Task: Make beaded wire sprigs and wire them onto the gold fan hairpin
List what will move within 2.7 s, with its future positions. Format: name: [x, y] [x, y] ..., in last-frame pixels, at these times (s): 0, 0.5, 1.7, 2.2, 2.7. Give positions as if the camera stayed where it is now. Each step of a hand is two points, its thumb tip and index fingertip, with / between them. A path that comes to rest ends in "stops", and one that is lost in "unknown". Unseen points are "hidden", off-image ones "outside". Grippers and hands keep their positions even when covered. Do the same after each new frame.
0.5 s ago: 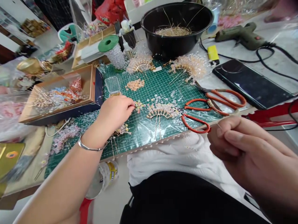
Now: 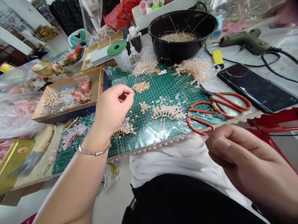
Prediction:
beaded wire sprig: [204, 144] [183, 159] hidden hidden hidden
left hand: [132, 98]/[135, 100] [175, 154]/[165, 153] [128, 101]/[132, 105] [125, 98]/[122, 96] [119, 92]/[121, 95]
right hand: [211, 135]/[216, 152] [189, 166]/[200, 184] unknown

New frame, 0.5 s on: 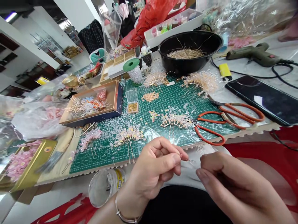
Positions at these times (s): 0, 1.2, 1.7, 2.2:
left hand: [184, 158]/[175, 158] [141, 110]/[144, 113] [136, 107]/[134, 104] [134, 102]/[135, 105]

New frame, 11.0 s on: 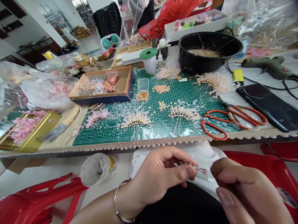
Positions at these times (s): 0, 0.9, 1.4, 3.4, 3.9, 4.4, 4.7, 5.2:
beaded wire sprig: [200, 169] [196, 170] [190, 166] hidden [202, 186] [196, 150] [208, 158] [273, 194]
left hand: [202, 173]/[195, 168] [199, 163]/[197, 168] [194, 159]/[192, 168] [203, 172]/[198, 175] [219, 186]/[205, 187] [202, 154]/[199, 154] [206, 163]/[207, 154] [273, 191]/[258, 200]
right hand: [212, 182]/[219, 191] [201, 177]/[195, 167] [201, 193]/[208, 196] unknown

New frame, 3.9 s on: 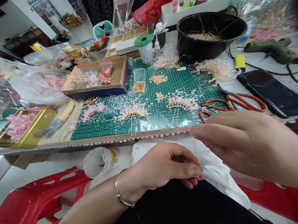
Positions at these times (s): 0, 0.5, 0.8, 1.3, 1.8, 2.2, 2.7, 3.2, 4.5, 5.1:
beaded wire sprig: [198, 172] [192, 138] [205, 145] [270, 177] [234, 144] [219, 126] [211, 131] [212, 158] [205, 149] [210, 129]
left hand: [214, 172]/[200, 174] [198, 142]/[195, 141] [202, 150]/[204, 141] [271, 174]/[254, 183] [261, 160]/[231, 158] [220, 131]/[215, 135] [218, 137]/[208, 138] [216, 161]/[205, 163] [217, 159]/[200, 156] [212, 127]/[201, 136]
right hand: [207, 132]/[203, 141] [199, 157]/[199, 149] [209, 144]/[205, 149] [256, 169]/[258, 175] unknown

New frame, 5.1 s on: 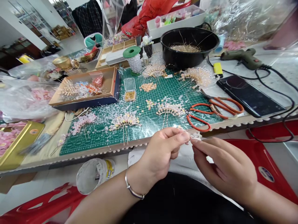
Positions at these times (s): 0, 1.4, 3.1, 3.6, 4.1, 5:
beaded wire sprig: [192, 136] [190, 154] [193, 139] [192, 139] [194, 145] [196, 147]
left hand: [193, 134]/[185, 142] [192, 161]/[186, 161] [195, 145]/[192, 150] [191, 143]/[189, 145] [192, 153]/[190, 149] [183, 154]/[186, 156]

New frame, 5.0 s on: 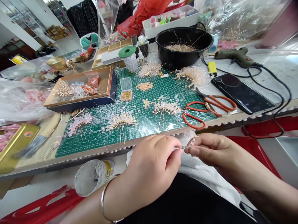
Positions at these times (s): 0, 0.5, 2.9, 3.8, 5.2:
beaded wire sprig: [190, 144] [190, 143] hidden [119, 161] [113, 160]
strand of clear crystal beads: [103, 114] [103, 114] [87, 120] [67, 117] [99, 117]
left hand: [177, 151]/[180, 154] [183, 156]/[182, 156] unknown
right hand: [189, 150]/[191, 155] [187, 150]/[188, 156] [103, 115]/[103, 110] [86, 94]/[92, 95] [118, 111]/[119, 108]

